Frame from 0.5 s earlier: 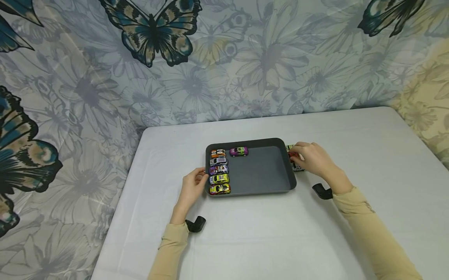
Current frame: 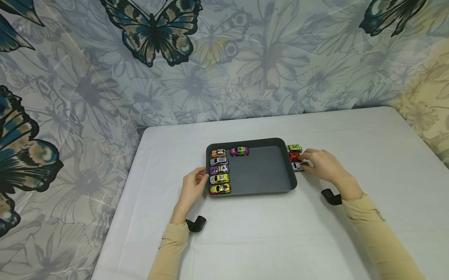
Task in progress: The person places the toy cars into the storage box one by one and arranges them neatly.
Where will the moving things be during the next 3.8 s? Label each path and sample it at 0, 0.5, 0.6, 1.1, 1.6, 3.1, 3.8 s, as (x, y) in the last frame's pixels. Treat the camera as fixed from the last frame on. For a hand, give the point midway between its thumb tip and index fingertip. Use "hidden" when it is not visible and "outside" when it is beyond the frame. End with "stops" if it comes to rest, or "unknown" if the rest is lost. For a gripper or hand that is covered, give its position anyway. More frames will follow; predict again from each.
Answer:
silver-white toy car: (300, 166) (300, 166) (300, 166) (301, 166) (301, 164) (286, 149) (265, 150)
right hand: (307, 163) (310, 165) (310, 165) (310, 166) (313, 164) (298, 149) (276, 151)

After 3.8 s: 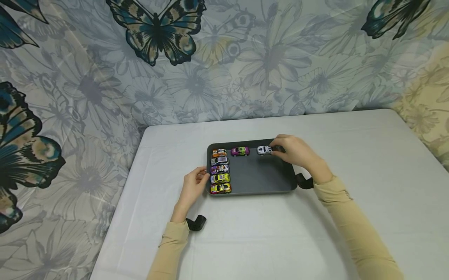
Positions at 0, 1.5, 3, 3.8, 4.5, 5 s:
silver-white toy car: (267, 150) (241, 157) stops
right hand: (277, 151) (250, 158) (249, 160) (249, 159) (269, 146) (292, 147)

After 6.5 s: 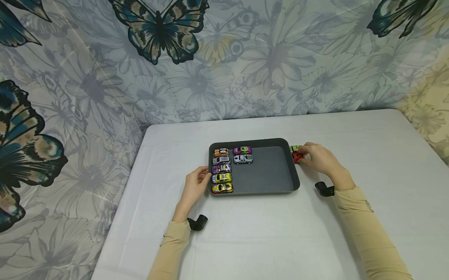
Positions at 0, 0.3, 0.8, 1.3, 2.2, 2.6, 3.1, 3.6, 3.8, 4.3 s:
red toy car: (298, 157) (298, 157) (299, 157) (301, 154) (300, 142) (293, 141) (279, 145) (263, 153) (258, 156) (249, 163)
right hand: (305, 158) (305, 158) (307, 157) (311, 154) (311, 144) (303, 143) (288, 146) (273, 154) (267, 157) (258, 164)

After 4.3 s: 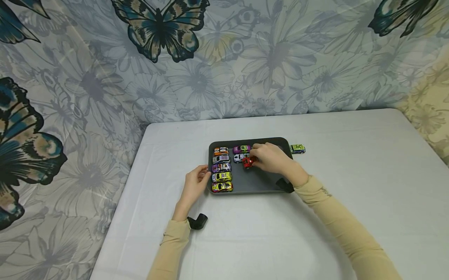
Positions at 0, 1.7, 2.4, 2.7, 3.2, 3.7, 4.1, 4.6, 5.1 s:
red toy car: (249, 162) (241, 166) stops
right hand: (258, 163) (250, 167) (250, 167) (255, 157) (278, 146) (296, 145) (303, 147) stops

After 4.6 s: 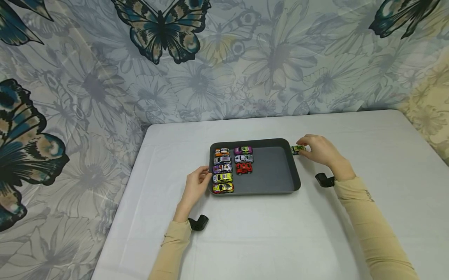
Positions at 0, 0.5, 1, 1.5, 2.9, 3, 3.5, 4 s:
right hand: (306, 148) (307, 149) (307, 149) (306, 149) (315, 145) (315, 145) (310, 146) (303, 149)

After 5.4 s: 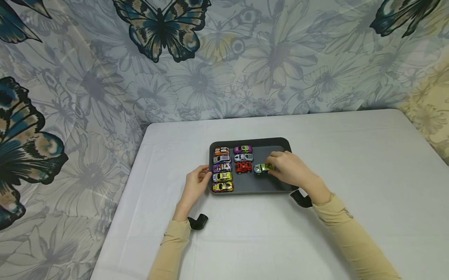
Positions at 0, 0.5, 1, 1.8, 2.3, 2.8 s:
lime green toy car: (263, 168) (254, 173) (248, 175) stops
right hand: (274, 170) (264, 174) (258, 177) (256, 180) stops

